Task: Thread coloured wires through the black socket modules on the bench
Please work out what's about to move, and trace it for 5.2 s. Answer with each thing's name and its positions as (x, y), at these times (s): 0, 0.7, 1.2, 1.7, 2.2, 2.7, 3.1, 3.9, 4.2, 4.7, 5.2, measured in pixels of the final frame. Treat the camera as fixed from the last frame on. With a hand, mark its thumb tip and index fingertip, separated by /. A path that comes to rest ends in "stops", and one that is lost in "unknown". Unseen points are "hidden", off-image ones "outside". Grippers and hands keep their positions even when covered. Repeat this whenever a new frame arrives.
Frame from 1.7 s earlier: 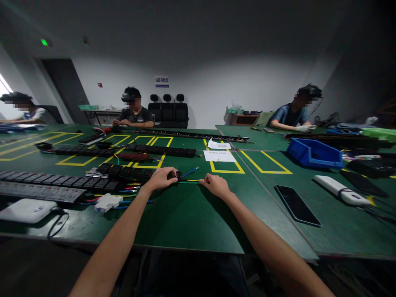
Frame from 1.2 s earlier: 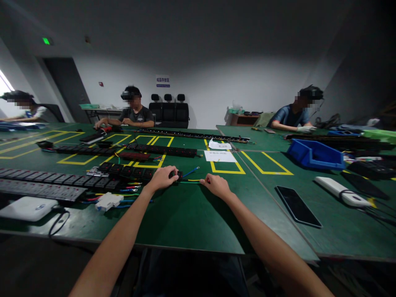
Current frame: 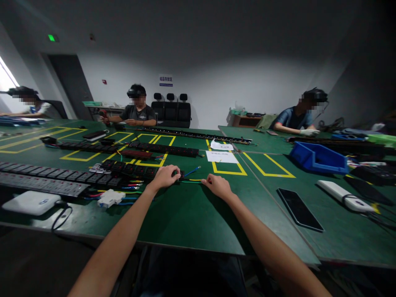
left hand: (180, 176)/(180, 171) (181, 176)/(181, 171) (181, 179)/(181, 171) (182, 180)/(182, 171) (182, 180)/(181, 171) (180, 178)/(179, 172) (181, 178)/(180, 172) (181, 178)/(179, 173) (181, 179)/(174, 179) stops
right hand: (203, 180)/(208, 183) (203, 180)/(208, 184) (203, 180)/(209, 183) (214, 171)/(217, 174) (220, 169)/(227, 174) (215, 174)/(222, 178) (213, 179)/(215, 183) (210, 179)/(214, 184) (249, 182)/(253, 189) (298, 211)/(306, 208) (292, 193)/(301, 196)

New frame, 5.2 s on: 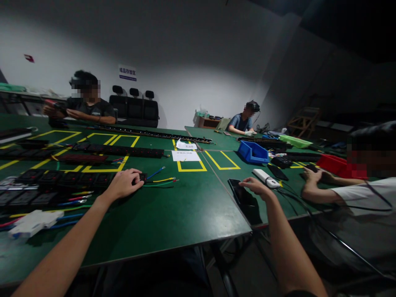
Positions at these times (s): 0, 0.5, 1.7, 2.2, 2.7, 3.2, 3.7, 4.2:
right hand: (238, 183)/(244, 184) (192, 175)/(193, 175) (248, 204)/(249, 197) (254, 191)/(252, 185) (250, 185)/(243, 182) stops

